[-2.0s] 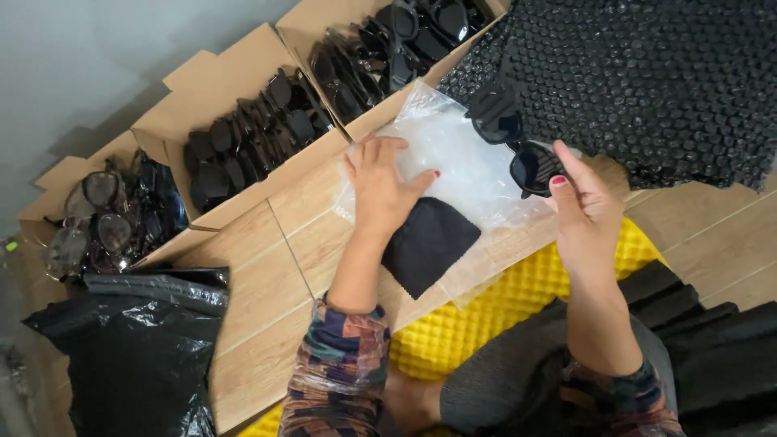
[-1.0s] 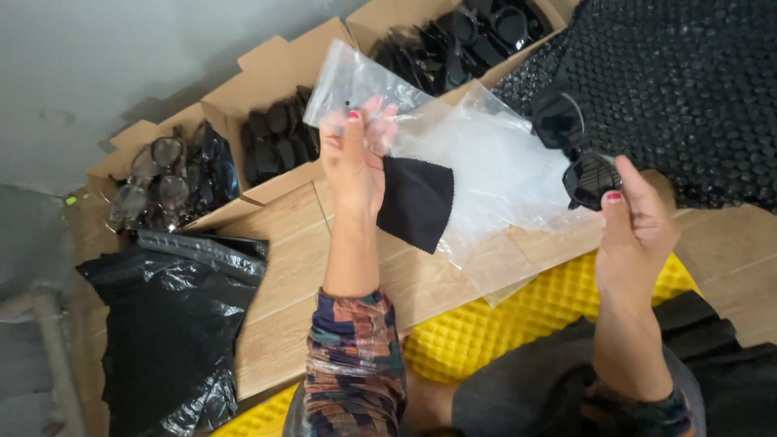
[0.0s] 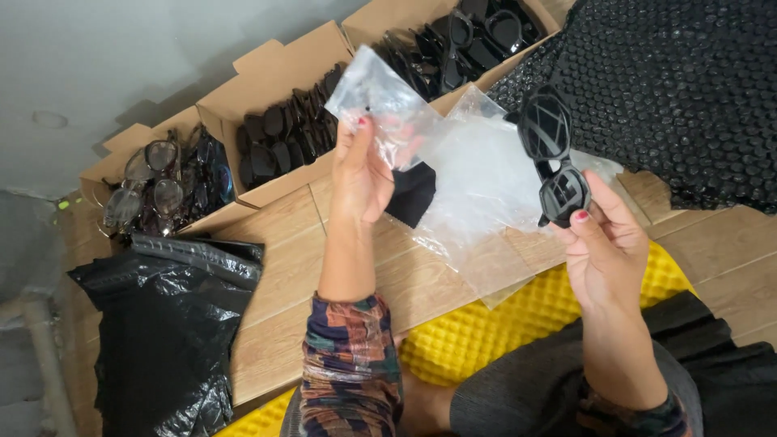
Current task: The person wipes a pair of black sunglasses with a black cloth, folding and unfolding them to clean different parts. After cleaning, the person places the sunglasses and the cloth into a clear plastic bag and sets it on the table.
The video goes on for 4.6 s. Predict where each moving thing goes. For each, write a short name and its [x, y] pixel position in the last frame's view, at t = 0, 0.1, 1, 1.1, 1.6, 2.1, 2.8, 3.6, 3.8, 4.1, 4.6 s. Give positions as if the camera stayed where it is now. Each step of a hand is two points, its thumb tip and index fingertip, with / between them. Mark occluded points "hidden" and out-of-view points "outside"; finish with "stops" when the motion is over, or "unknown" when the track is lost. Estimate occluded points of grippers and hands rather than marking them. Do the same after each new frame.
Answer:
black sunglasses: [554, 159] [540, 173] [449, 234] [450, 230] [519, 175] [512, 178] [549, 190] [536, 205] [532, 206] [531, 208] [516, 204]
small clear plastic zip bag: [382, 107] [390, 110] [348, 99] [333, 100] [411, 154] [406, 214] [416, 216] [435, 218] [435, 216] [442, 213] [442, 197]
black cleaning cloth: [410, 194] [415, 196] [464, 235] stops
left hand: [371, 122]/[369, 118] [376, 122]/[380, 107] [330, 114]/[332, 109] [317, 118]/[313, 112] [399, 147]/[403, 133] [426, 171]/[419, 190] [440, 189]/[436, 191] [450, 205]/[456, 196] [454, 210]/[455, 206] [461, 209]/[461, 204] [462, 198]/[466, 181]
right hand: [573, 216]/[589, 176] [564, 228]/[578, 182] [498, 260]/[486, 222] [497, 254]/[492, 203] [559, 217]/[563, 183] [562, 210]/[565, 178] [615, 196]/[620, 185] [605, 202]/[604, 188] [600, 203]/[601, 188] [599, 209]/[606, 198] [587, 233]/[592, 224]

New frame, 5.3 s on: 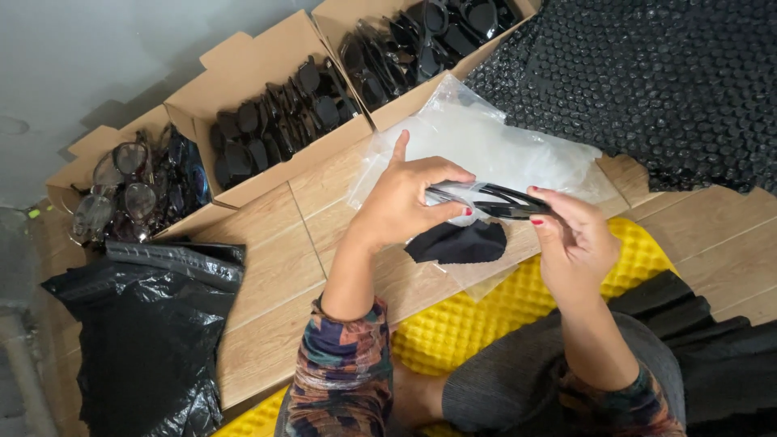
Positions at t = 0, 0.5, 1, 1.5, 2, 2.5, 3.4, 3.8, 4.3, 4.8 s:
black sunglasses: [488, 202] [512, 158] [480, 169] [467, 164] [476, 159] [474, 151] [463, 335] outside outside outside
small clear plastic zip bag: [452, 204] [458, 113] [430, 133] [446, 135] [464, 137] [474, 143] [460, 323] [453, 426] outside outside
left hand: [470, 213]/[472, 181] [503, 197]/[479, 169] [429, 153]/[421, 140] [477, 166]/[464, 142] [498, 177]/[483, 143] [507, 198]/[497, 152] [386, 357]/[389, 329] [386, 407]/[412, 393] outside outside
right hand: [531, 211]/[548, 201] [566, 195]/[571, 191] [536, 209]/[538, 206] [514, 220]/[533, 202] [505, 221]/[521, 187] [517, 214]/[545, 189] [544, 296]/[540, 298] [527, 420]/[521, 413] outside outside

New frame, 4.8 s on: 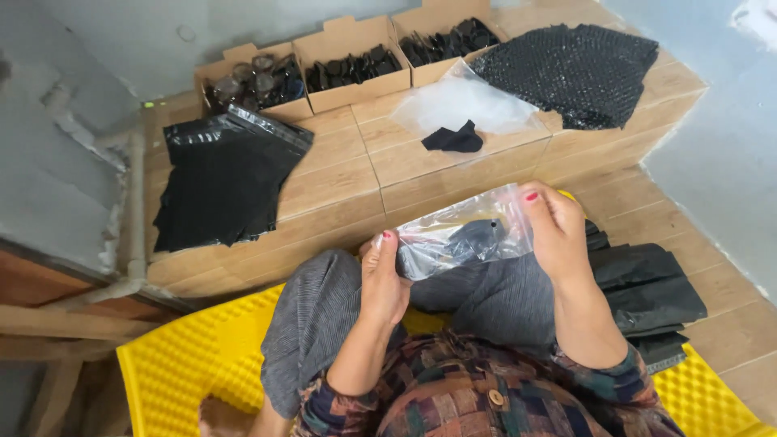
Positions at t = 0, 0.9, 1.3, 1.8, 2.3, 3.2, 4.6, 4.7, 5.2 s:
black sunglasses: [449, 248] hidden hidden [538, 323] [473, 180] [389, 160] [391, 161] [390, 162] [380, 162]
small clear plastic zip bag: [459, 233] [503, 309] [534, 397] [539, 316] [472, 171] [394, 155] [395, 157] [394, 157] [385, 157]
left hand: [389, 228]/[408, 240] [513, 320]/[510, 312] [549, 413]/[552, 426] [562, 295]/[555, 280] [429, 200]/[425, 175] [365, 181]/[355, 156] [362, 177]/[356, 144] [363, 176]/[357, 145] [354, 181]/[351, 150]
right hand: [517, 194]/[506, 209] [509, 299]/[505, 304] [595, 362]/[576, 349] [574, 275]/[568, 272] [519, 122]/[519, 129] [433, 119]/[430, 124] [434, 122]/[431, 132] [432, 121]/[429, 132] [423, 131]/[424, 117]

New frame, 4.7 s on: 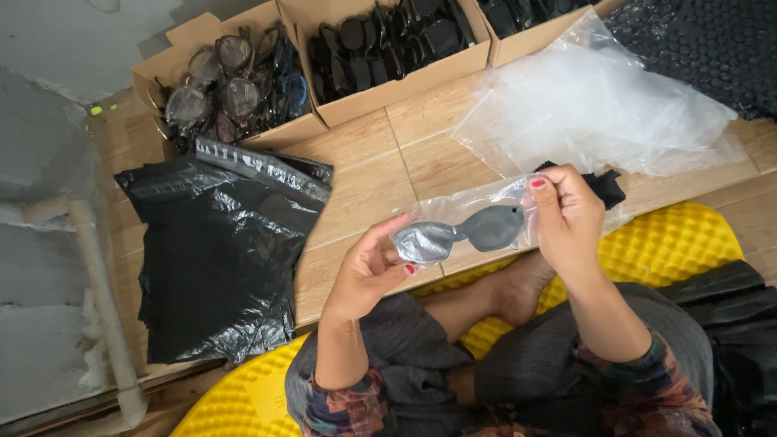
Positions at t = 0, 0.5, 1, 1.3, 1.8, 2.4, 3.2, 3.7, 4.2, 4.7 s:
black sunglasses: [459, 233] [443, 226] [432, 217] [433, 219] [433, 217] [432, 217] [418, 196] stops
small clear plastic zip bag: [465, 222] [450, 215] [432, 211] [437, 210] [441, 210] [437, 209] [425, 190] stops
black cleaning cloth: [600, 187] [600, 187] [600, 187] [600, 187] [561, 186] [588, 162] [588, 162] [588, 162] [579, 169] [534, 167]
left hand: [420, 269]/[408, 211] [405, 266]/[396, 211] [400, 242]/[382, 209] [420, 244]/[401, 210] [420, 250]/[407, 213] [418, 247]/[403, 214] [412, 231]/[396, 216] [408, 230]/[393, 228] stops
right hand: [537, 174]/[529, 189] [519, 189]/[522, 162] [497, 196]/[486, 182] [497, 200]/[489, 187] [582, 178]/[578, 163] [477, 215]/[467, 194] [513, 230]/[504, 191] [579, 190]/[580, 160] [594, 178]/[604, 154] [554, 201]/[553, 172]

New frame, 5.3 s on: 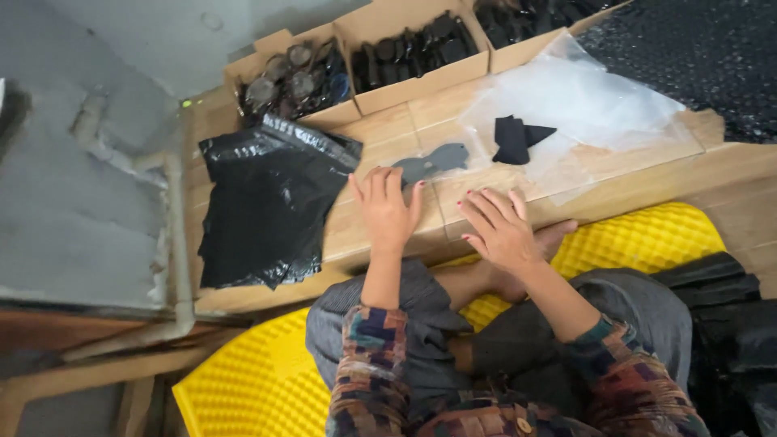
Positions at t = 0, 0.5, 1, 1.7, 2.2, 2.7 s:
black plastic mailer bag: [280, 197] [280, 197] [282, 197] [298, 185] [377, 178] [445, 169]
left hand: [419, 184]/[400, 170] [419, 195]/[399, 182] [351, 193]/[327, 181] [355, 192]/[356, 186] [417, 225]/[419, 225] [394, 204]/[438, 211]
right hand: [460, 238]/[458, 204] [466, 231]/[462, 204] [462, 206]/[452, 177] [410, 169]/[400, 156] [443, 151]/[456, 89] [483, 154]/[527, 93]

